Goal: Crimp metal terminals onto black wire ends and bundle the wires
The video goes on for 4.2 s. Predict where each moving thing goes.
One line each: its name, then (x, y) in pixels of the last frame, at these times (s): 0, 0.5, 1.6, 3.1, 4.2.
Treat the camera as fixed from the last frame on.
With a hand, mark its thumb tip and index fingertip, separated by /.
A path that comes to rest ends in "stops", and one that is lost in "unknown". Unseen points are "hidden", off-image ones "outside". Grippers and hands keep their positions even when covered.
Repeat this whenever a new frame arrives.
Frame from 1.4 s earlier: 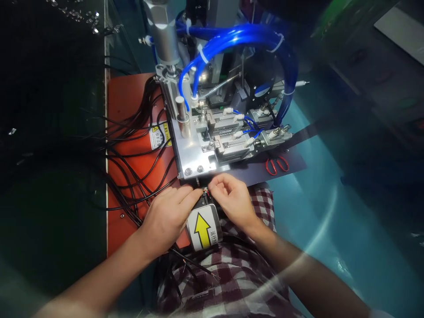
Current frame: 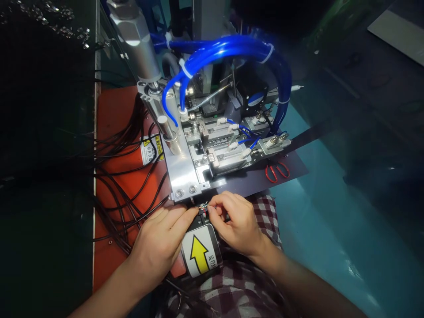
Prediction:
right hand: (213, 208)/(211, 211) (212, 204)/(212, 210) (210, 204)/(211, 209) (205, 202)/(208, 210) (206, 207)/(210, 215)

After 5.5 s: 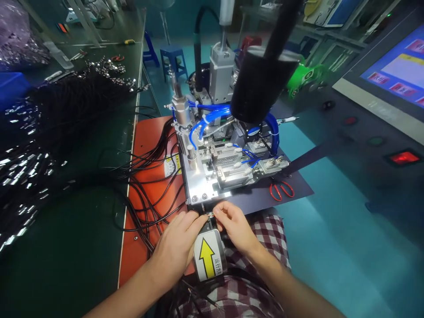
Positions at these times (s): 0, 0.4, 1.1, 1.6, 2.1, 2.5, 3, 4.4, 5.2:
black cable with colored wire ends: (207, 216) (207, 217) (193, 223) (193, 223) hidden hidden hidden hidden hidden
black cable with colored wire ends: hidden hidden hidden hidden hidden (176, 263) (186, 250) (210, 231) (206, 229)
left hand: (198, 228)/(209, 217) (199, 230)/(209, 220) (174, 241)/(188, 225) (172, 248)/(178, 223) (173, 241)/(178, 216) (164, 241)/(179, 231) (172, 247)/(183, 248) (212, 231)/(212, 237) (206, 226)/(206, 241)
right hand: (213, 207)/(217, 217) (213, 209)/(216, 219) (212, 210)/(215, 219) (213, 210)/(216, 219) (233, 208)/(229, 217) (239, 214)/(239, 223) (242, 216)/(240, 226) (218, 231)/(219, 238) (217, 224)/(219, 227)

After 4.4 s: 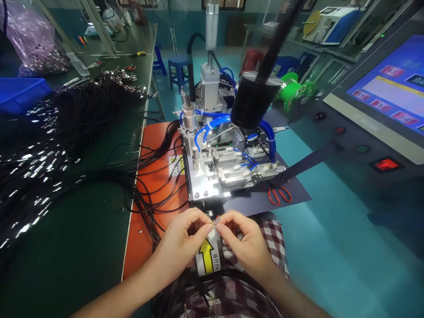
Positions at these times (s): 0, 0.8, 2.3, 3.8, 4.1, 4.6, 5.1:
right hand: (217, 225)/(218, 232) (216, 218)/(218, 222) (212, 221)/(213, 226) (212, 219)/(214, 224) (213, 223)/(215, 229) stops

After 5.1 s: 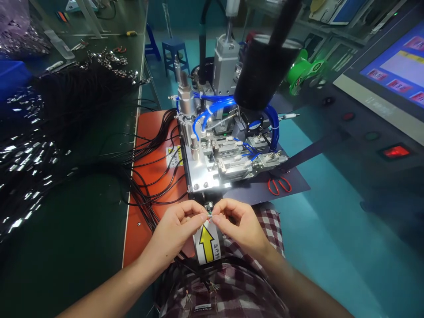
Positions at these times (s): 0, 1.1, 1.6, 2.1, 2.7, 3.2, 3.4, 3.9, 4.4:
black cable with colored wire ends: (207, 217) (207, 215) (208, 218) (208, 220) (206, 215) (206, 214) (207, 214) (204, 207) (209, 205)
left hand: (208, 213)/(208, 221) (210, 211)/(208, 218) (211, 215)/(208, 223) (213, 216)/(209, 223) (211, 213)/(208, 220) (210, 211)/(208, 217) (210, 214)/(207, 214) (201, 212)/(206, 211) (200, 213)/(210, 206)
right hand: (212, 217)/(214, 219) (214, 213)/(215, 218) (210, 214)/(214, 219) (213, 213)/(216, 218) (211, 213)/(215, 219) (212, 214)/(213, 220) (211, 211)/(214, 218) (215, 204)/(219, 211) (214, 200)/(218, 206)

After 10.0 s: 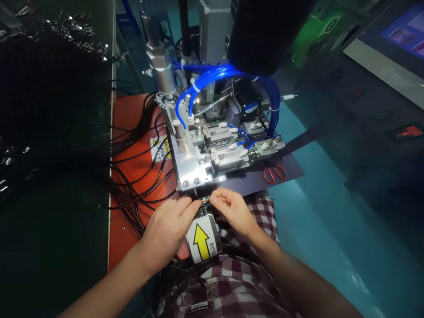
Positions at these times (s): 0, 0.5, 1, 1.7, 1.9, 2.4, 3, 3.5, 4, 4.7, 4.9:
black cable with colored wire ends: (201, 201) (200, 202) (199, 202) (202, 200) (194, 206) (183, 210) (184, 209) hidden hidden hidden hidden
black cable with colored wire ends: hidden hidden hidden hidden hidden hidden hidden hidden (162, 260) (174, 259) (204, 275)
left hand: (189, 211)/(200, 203) (189, 212)/(199, 205) (188, 213)/(201, 204) (190, 212)/(201, 202) (180, 216)/(193, 208) (155, 238)/(172, 213) (159, 237)/(174, 215) (160, 221)/(170, 200) (146, 243)/(154, 251) (158, 253)/(147, 270) (186, 272)/(196, 280)
right hand: (210, 197)/(212, 204) (206, 192)/(211, 202) (206, 192)/(210, 204) (206, 192)/(209, 202) (205, 194)/(208, 203) (204, 195)/(209, 205) (208, 193)/(209, 204) (225, 196)/(221, 204) (232, 200)/(231, 211) (225, 228)/(217, 234) (227, 221)/(215, 234)

